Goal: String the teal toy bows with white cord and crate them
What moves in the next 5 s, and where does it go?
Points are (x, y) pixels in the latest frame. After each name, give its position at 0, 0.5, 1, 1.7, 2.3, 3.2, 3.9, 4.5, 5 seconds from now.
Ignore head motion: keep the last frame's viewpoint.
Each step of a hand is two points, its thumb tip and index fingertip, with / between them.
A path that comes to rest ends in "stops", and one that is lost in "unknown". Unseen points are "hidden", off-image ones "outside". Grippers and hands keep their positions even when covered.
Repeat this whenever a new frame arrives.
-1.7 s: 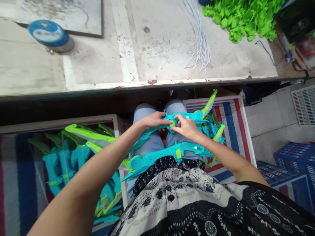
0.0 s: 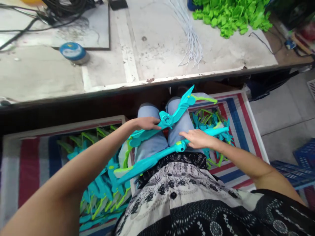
teal toy bow with green tips: (165, 119) (167, 110) (168, 109) (171, 109) (170, 110) (170, 108) (169, 112) stops
teal toy bow with green tips: (180, 146) (169, 136) stops
small green plastic cap: hidden hidden hidden (189, 82) (175, 110) (172, 110) stops
small green plastic cap: hidden hidden hidden (210, 47) (210, 47) (216, 48) (172, 122) (170, 137) (170, 137)
left hand: (163, 129)/(161, 129) (168, 116)/(161, 111) (170, 114)/(164, 109) (173, 110)/(173, 107) (174, 106)/(171, 109) (172, 105)/(169, 103) (174, 120)/(172, 123) (169, 130)/(171, 134) (173, 133)/(170, 135)
right hand: (188, 142)/(181, 137) (179, 129)/(182, 125) (222, 35)/(221, 34) (191, 80)/(186, 77) (171, 111)/(172, 106) (215, 48)/(215, 51) (173, 124)/(173, 123) (173, 138)/(173, 137) (171, 138)/(172, 132)

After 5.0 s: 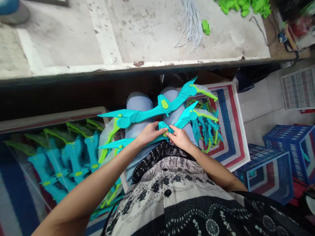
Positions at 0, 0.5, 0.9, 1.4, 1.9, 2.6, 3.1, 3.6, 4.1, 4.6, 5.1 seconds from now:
teal toy bow with green tips: (164, 105) (164, 105) (164, 105) (164, 105) (164, 105) (156, 107) (155, 110) (153, 114) stops
teal toy bow with green tips: (165, 130) (165, 130) (165, 130) (164, 131) (164, 129) (165, 132) hidden (162, 136) (161, 138) (160, 140) (169, 138)
left hand: (169, 128)/(165, 131) (171, 129)/(165, 128) (169, 131)/(167, 129) (168, 132)/(166, 130) (168, 130)/(164, 130) (158, 132)/(157, 130) unknown
right hand: (166, 133)/(166, 126) (164, 135)/(164, 133) (165, 136)/(163, 131) (166, 135)/(165, 130) (163, 135)/(166, 132) (155, 111)/(144, 104) unknown

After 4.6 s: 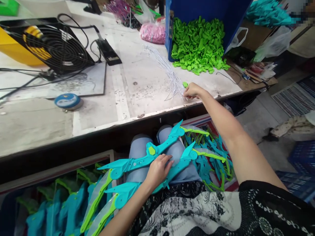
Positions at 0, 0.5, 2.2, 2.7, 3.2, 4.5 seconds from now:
teal toy bow with green tips: (158, 178) (166, 176) (171, 170) (171, 170) (171, 170) (165, 171)
white cord: hidden (198, 108) (199, 111) (194, 127) (186, 149) (178, 153)
white cord: hidden (203, 114) (203, 112) (196, 111) (200, 121) (193, 125)
left hand: (172, 160)/(173, 158) (191, 146)/(190, 140) (205, 137)/(204, 138) unknown
right hand: (184, 98)/(185, 98) (209, 132)/(213, 133) (207, 130)/(207, 133) (205, 129)/(206, 132) (228, 158)/(227, 159) (221, 165)/(221, 165)

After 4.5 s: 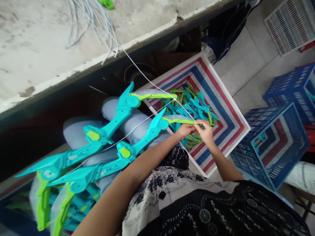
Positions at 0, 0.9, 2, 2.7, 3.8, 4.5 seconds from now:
teal toy bow with green tips: (125, 152) (92, 174) (100, 175) (103, 175) outside hidden
white cord: (155, 85) (129, 177) (58, 229) outside outside outside
left hand: (202, 126)/(199, 130) (76, 234)/(88, 217) outside outside outside outside
right hand: (195, 124)/(195, 124) (147, 139)/(143, 134) (115, 169)/(110, 158) (115, 171)/(108, 161) outside outside

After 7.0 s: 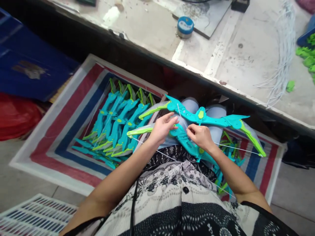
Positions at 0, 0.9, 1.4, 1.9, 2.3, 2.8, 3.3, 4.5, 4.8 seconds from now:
teal toy bow with green tips: (201, 115) (207, 124) (203, 123) (203, 122) (203, 124) (197, 125) (187, 123) (200, 125) (208, 126)
white cord: (221, 145) hidden (191, 113) (190, 113) (190, 116) (172, 131) (137, 125) (124, 77) (179, 106)
left hand: (180, 117)/(178, 114) (154, 96)/(153, 98) (154, 87)/(156, 91) (154, 88)/(156, 92) (155, 88)/(153, 88) (151, 97)/(150, 93) (151, 98)/(150, 94) (141, 92)/(140, 96) (143, 93)/(137, 97)
right hand: (187, 130)/(187, 131) (197, 122)/(192, 114) (197, 123)/(191, 116) (196, 123)/(191, 116) (196, 124)/(190, 116) (175, 106)/(172, 100) (150, 94)/(153, 97) (140, 93)/(136, 94) (140, 94)/(135, 92)

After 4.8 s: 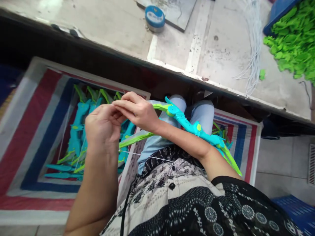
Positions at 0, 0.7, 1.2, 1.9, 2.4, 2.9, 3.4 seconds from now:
teal toy bow with green tips: (198, 128) (194, 133) (196, 134) (195, 128) (187, 129) (169, 130) (58, 134)
teal toy bow with green tips: (170, 139) (170, 139) (170, 139) (194, 147) (191, 140) (164, 147) (29, 148)
white cord: (165, 122) (160, 137) (156, 137) (188, 131) (170, 100) (189, 113) (21, 128)
white cord: (157, 158) (157, 158) (157, 158) (167, 161) (173, 111) (196, 132) outside
left hand: (120, 104)/(114, 110) (130, 109)/(131, 112) (134, 120)/(138, 112) (179, 144)/(184, 140) (175, 133)/(182, 121) (154, 135)/(159, 126) (59, 146)/(59, 145)
right hand: (117, 106)/(110, 104) (130, 108)/(128, 111) (139, 112)/(137, 113) (190, 132)/(187, 121) (178, 113)/(183, 114) (222, 100)/(220, 97) (98, 64)/(79, 48)

